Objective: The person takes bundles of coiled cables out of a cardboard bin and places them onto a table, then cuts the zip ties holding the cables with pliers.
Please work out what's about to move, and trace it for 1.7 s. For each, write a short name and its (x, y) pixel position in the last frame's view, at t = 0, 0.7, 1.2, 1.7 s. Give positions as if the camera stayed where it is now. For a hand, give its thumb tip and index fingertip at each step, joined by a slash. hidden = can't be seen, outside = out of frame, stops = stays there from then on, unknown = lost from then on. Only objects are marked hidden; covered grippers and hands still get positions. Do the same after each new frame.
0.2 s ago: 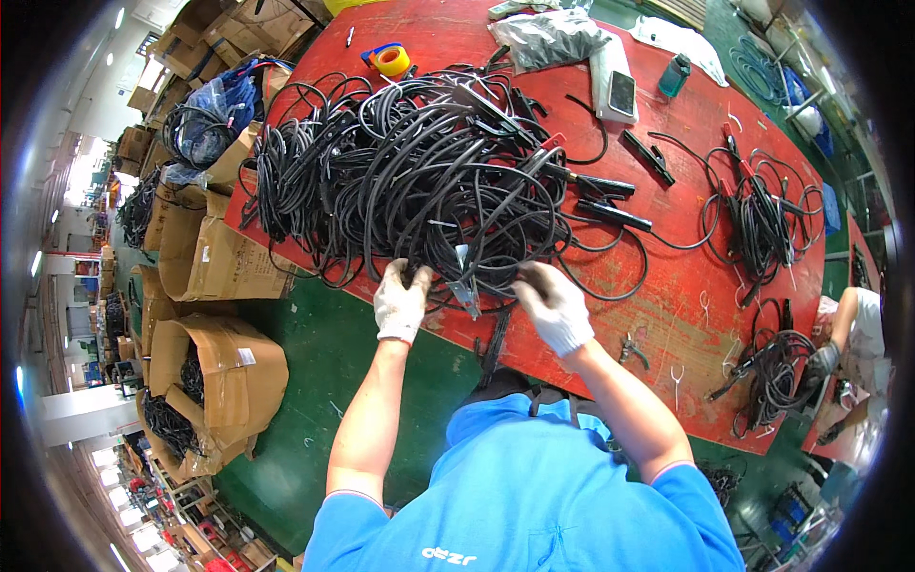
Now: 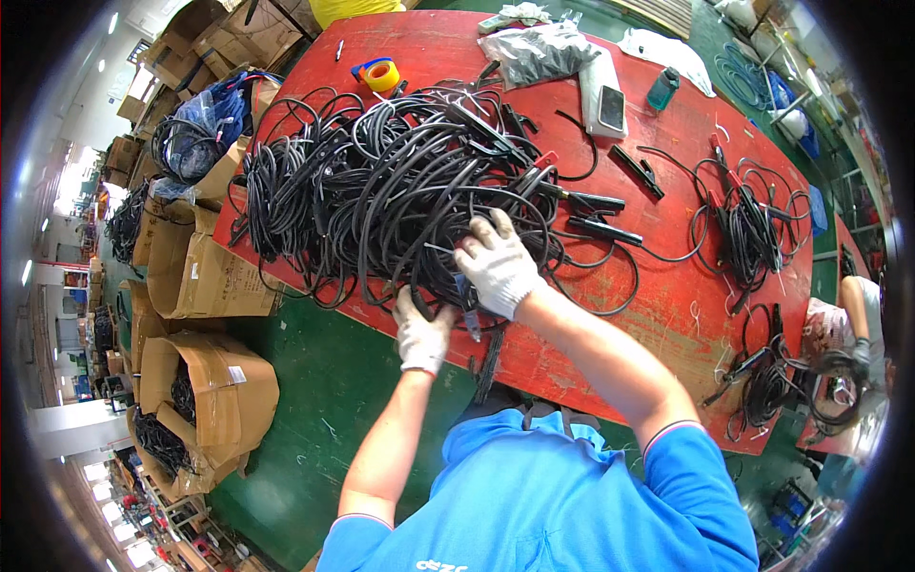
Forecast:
coiled black cable with metal clamp: (455, 255) (471, 276) (476, 285) (470, 288)
left hand: (449, 309)/(404, 286) (482, 321)/(489, 326) (488, 323)/(496, 331) (494, 331)/(502, 339)
right hand: (473, 268)/(463, 251) (529, 278)/(513, 266) (527, 320)/(521, 312) (511, 297)/(504, 281)

